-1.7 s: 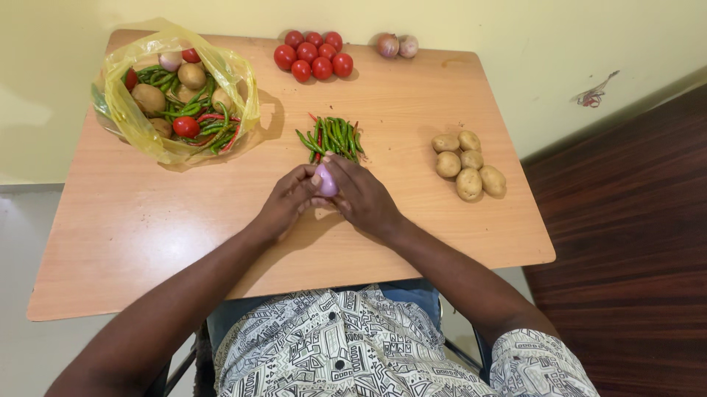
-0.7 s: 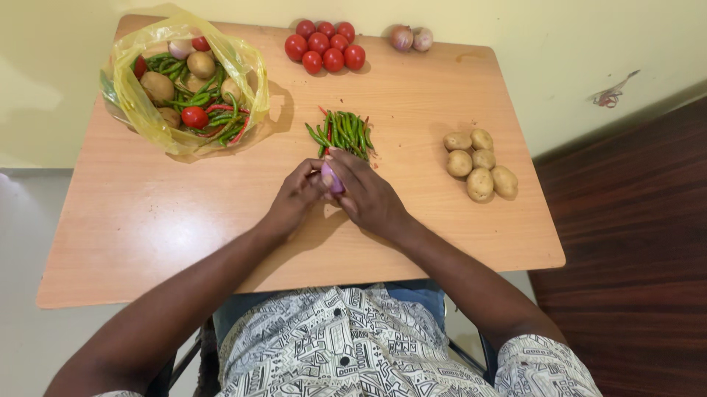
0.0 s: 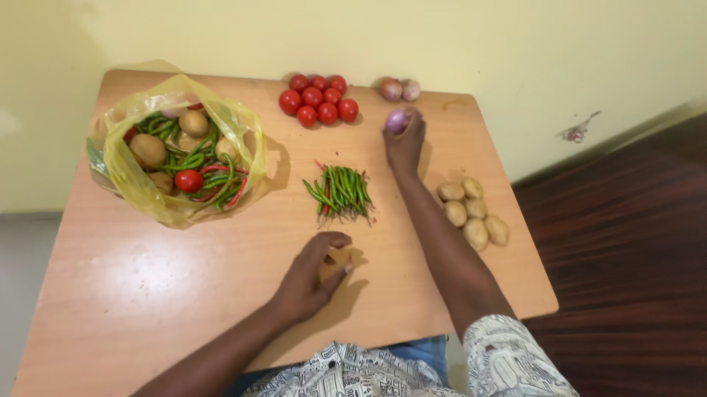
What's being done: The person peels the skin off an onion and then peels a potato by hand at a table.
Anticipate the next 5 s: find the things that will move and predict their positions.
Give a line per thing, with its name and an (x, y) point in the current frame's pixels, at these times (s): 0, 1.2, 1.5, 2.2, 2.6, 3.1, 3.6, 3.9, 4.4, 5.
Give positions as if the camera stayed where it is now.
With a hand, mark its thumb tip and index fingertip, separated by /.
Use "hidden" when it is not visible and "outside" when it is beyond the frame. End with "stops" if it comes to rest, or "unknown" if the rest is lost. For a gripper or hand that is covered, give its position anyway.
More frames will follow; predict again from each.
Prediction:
peeled purple onion: (398, 121) (442, 92) stops
light brown potato: (147, 151) (147, 151) (167, 75) (310, 156) (302, 165) (317, 182) (349, 207) (357, 214) stops
left hand: (348, 268)/(346, 242) (370, 270)/(371, 261) (358, 252)/(359, 242) (319, 176)/(334, 166) (306, 168)/(319, 170) (321, 182)/(329, 176) (347, 213)/(347, 185) (352, 209)/(356, 193) (355, 220)/(355, 195) (353, 214)/(354, 197)
right hand: (386, 126)/(408, 106) (228, 117)/(204, 83) (213, 110)/(193, 78) (332, 171)/(333, 154) (320, 198)/(316, 172) (324, 206)/(326, 171) (350, 222)/(347, 193) (354, 226)/(358, 192) (351, 226)/(360, 184) (350, 224)/(362, 188)

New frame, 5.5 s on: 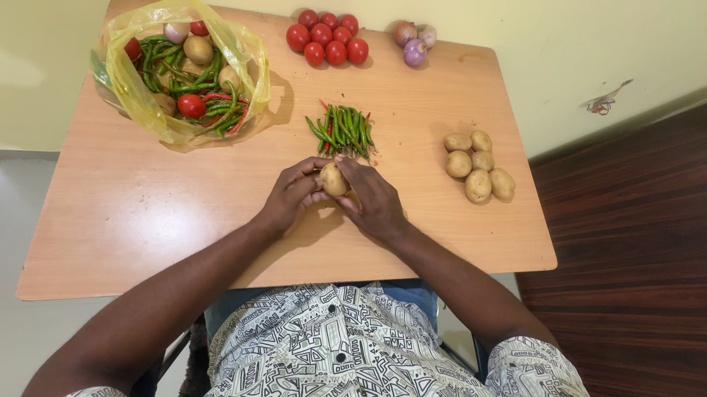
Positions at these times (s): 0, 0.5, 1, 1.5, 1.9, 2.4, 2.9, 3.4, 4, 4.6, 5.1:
light brown potato: (334, 179) (340, 182) (339, 178) (341, 178) (342, 179) (341, 178) (341, 178) (340, 177) (324, 156) (338, 177) (331, 178)
left hand: (320, 174)/(335, 165) (336, 189)/(343, 167) (331, 185)/(339, 158) (331, 187)/(343, 159) (332, 191)/(345, 159) (332, 189)/(341, 158) (331, 188)/(342, 158) (330, 185)/(340, 157) (313, 160)/(322, 144) (332, 187)/(325, 157) (336, 192)/(322, 150)
right hand: (336, 200)/(341, 159) (336, 198)/(342, 151) (338, 195)/(347, 169) (335, 195)/(353, 164) (335, 197)/(355, 172) (336, 197)/(349, 175) (335, 195)/(352, 174) (335, 195)/(352, 183) (343, 191)/(352, 180) (335, 195)/(343, 155) (335, 197)/(327, 170)

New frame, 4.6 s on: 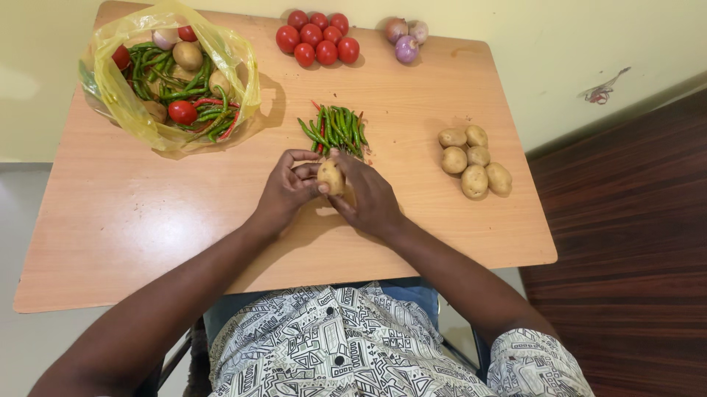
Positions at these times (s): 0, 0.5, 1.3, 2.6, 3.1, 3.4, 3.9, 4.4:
light brown potato: (330, 176) (322, 178) (328, 176) (334, 194) (337, 187) (330, 177) (323, 180) (337, 188)
left hand: (324, 187)/(317, 157) (328, 192)/(313, 150) (324, 189)/(325, 164) (335, 201)/(342, 177) (334, 202)/(332, 173) (329, 191)/(330, 165) (320, 179)/(325, 165) (331, 198)/(334, 170)
right hand: (328, 195)/(333, 155) (328, 197)/(318, 170) (329, 198)/(334, 152) (325, 202)/(325, 168) (326, 201)/(328, 156) (327, 198)/(321, 167) (323, 199)/(326, 165) (325, 198)/(329, 157)

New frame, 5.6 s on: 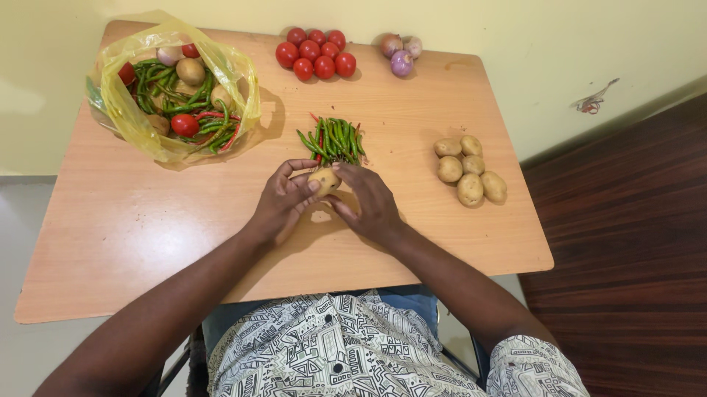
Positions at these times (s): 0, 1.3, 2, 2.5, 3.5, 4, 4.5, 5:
light brown potato: (324, 182) hidden (327, 198) (328, 198) (319, 191) (326, 184) (327, 188) (329, 191)
left hand: (314, 184)/(314, 162) (326, 206)/(316, 161) (329, 204)/(331, 173) (331, 211)/(331, 184) (322, 195)/(322, 173) (320, 194)/(313, 166) (328, 205)/(314, 163) (330, 206)/(327, 176)
right hand: (328, 202)/(336, 168) (327, 213)/(312, 189) (323, 208)/(322, 176) (320, 213)/(320, 175) (322, 211)/(317, 182) (326, 206)/(319, 182) (325, 208)/(318, 181) (325, 211)/(326, 169)

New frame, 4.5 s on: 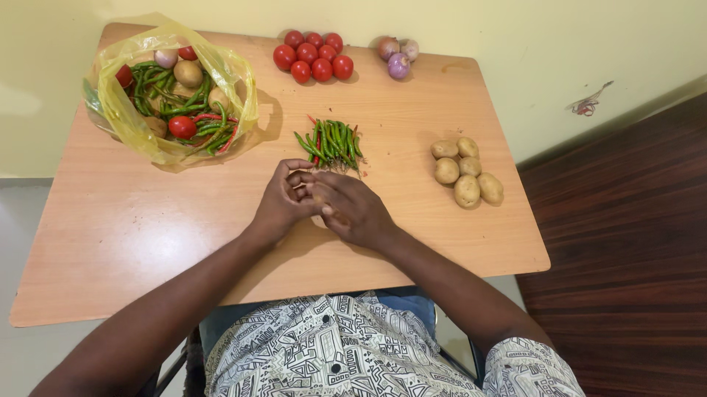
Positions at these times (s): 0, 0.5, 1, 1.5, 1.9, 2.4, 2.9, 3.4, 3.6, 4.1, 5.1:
light brown potato: (324, 189) (326, 193) (323, 186) (320, 195) (317, 191) (314, 188) (323, 188) (321, 186) (316, 193) (324, 201) (312, 197)
left hand: (325, 207)/(311, 165) (327, 208)/(324, 177) (321, 198)/(320, 174) (326, 207)/(324, 174) (313, 186)/(318, 180) (311, 188)/(318, 186) (315, 195)/(315, 183) (309, 187)/(311, 185) (319, 200)/(318, 186) (322, 199)/(323, 188) (319, 204)/(315, 171)
right hand: (322, 210)/(315, 183) (322, 213)/(323, 171) (324, 209)/(324, 165) (323, 205)/(313, 170) (317, 208)/(318, 173) (316, 205)/(314, 168) (320, 206)/(322, 160) (317, 205)/(321, 160) (319, 207)/(312, 172) (317, 209)/(311, 179) (319, 209)/(306, 180)

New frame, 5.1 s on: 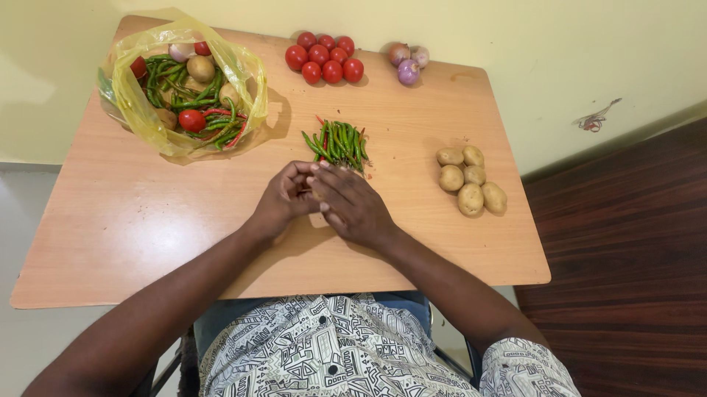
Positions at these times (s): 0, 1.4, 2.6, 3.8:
left hand: (323, 203)/(322, 170) (330, 202)/(332, 182) (329, 205)/(316, 167) (328, 202)/(333, 175)
right hand: (324, 207)/(313, 178) (322, 211)/(328, 166) (327, 209)/(317, 177) (320, 211)/(328, 175)

